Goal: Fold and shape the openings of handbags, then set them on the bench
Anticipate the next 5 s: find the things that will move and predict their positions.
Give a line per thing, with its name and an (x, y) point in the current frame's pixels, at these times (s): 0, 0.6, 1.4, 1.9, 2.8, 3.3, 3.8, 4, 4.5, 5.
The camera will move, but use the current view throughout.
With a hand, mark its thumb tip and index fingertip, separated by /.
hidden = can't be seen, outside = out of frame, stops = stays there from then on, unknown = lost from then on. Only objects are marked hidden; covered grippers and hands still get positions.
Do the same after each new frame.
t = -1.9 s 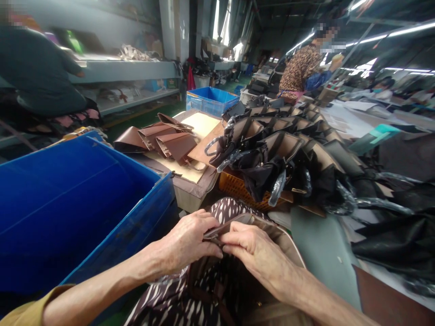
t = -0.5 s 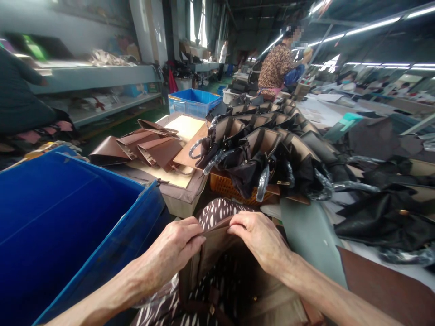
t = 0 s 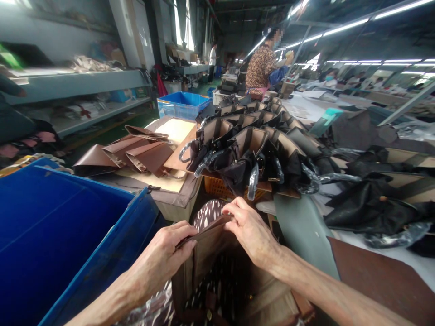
brown leather handbag with tan lining: (228, 276) (232, 274) (226, 272) (227, 265) (236, 278) (236, 271) (230, 271) (231, 270) (233, 273) (232, 274)
left hand: (193, 239)/(200, 244) (200, 244)/(198, 253) (203, 234)/(203, 230) (214, 221)/(214, 228) (215, 234)/(209, 239) (215, 230)/(211, 240) (226, 222)/(226, 226) (229, 222)/(228, 228) (232, 224)/(229, 233) (230, 229)/(229, 232)
right hand: (231, 224)/(223, 219) (226, 222)/(223, 224) (223, 217)/(223, 223) (241, 221)/(227, 201) (270, 242)/(259, 227) (245, 224)/(240, 227) (241, 224)/(239, 228) (241, 226)/(241, 229) (240, 224)/(237, 229) (238, 223)/(232, 230)

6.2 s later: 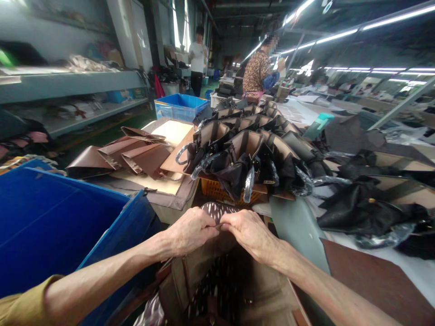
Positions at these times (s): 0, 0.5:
left hand: (215, 230)/(213, 243) (202, 242)/(193, 246)
right hand: (221, 227)/(220, 231) (242, 227)/(242, 231)

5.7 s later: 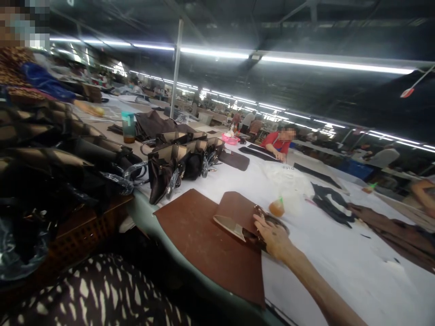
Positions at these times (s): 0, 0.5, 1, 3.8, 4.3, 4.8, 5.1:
brown leather handbag with flap and tan lining: (241, 220) (247, 226) (216, 238) hidden hidden hidden hidden
right hand: (268, 240)/(255, 226) (266, 219)/(266, 223) (240, 190)/(241, 203) unknown

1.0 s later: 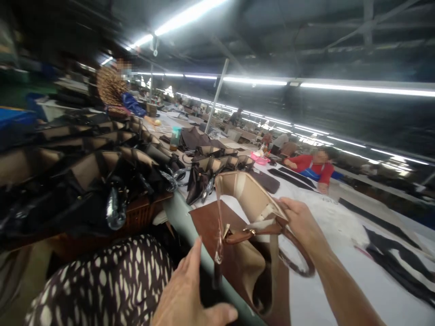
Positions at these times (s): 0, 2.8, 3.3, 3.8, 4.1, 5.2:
brown leather handbag with flap and tan lining: (250, 240) outside (52, 325) outside outside outside
left hand: (206, 286)/(199, 255) outside unknown

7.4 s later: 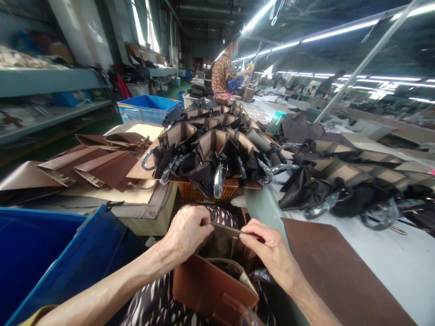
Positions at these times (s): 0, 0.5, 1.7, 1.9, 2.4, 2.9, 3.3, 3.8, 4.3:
brown leather handbag with flap and tan lining: (216, 273) (217, 273) (218, 273) (216, 276) (213, 283) (214, 287) (219, 282) (219, 277) (218, 278)
left hand: (208, 227)/(205, 233) (207, 226)/(204, 233) (183, 259)/(203, 220) (171, 229)/(198, 222) (175, 239)/(196, 230) (184, 236)/(183, 247) (192, 227)/(186, 232) (194, 223)/(190, 226) (195, 224)/(213, 227)
right hand: (242, 234)/(240, 245) (241, 234)/(239, 245) (235, 229)/(245, 246) (230, 239)/(240, 257) (240, 253)/(255, 275) (240, 248)/(256, 270) (242, 242)/(258, 261) (241, 241)/(254, 262) (248, 239)/(257, 256)

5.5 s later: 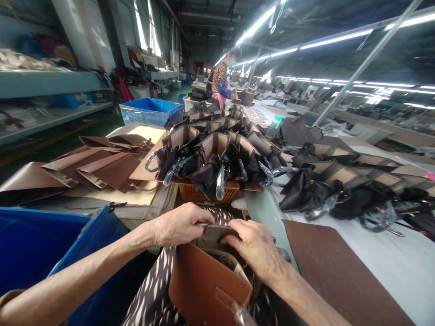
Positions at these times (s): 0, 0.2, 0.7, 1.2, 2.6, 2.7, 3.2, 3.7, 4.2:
brown leather handbag with flap and tan lining: (214, 274) (213, 274) (213, 273) (213, 275) (209, 273) (212, 271) (231, 261) (193, 281) (193, 278)
left hand: (200, 229)/(211, 236) (199, 229)/(211, 237) (200, 228)/(213, 234) (200, 227)/(213, 234) (201, 205)/(203, 208) (197, 203)/(199, 204) (211, 279)/(194, 217) (154, 272)/(179, 246) (204, 245)/(214, 235)
right hand: (227, 235)/(230, 238) (226, 230)/(229, 238) (224, 230)/(228, 234) (218, 229)/(223, 237) (207, 235)/(203, 235) (212, 229)/(212, 235) (237, 209)/(243, 217) (236, 245)/(245, 258) (232, 240)/(239, 252)

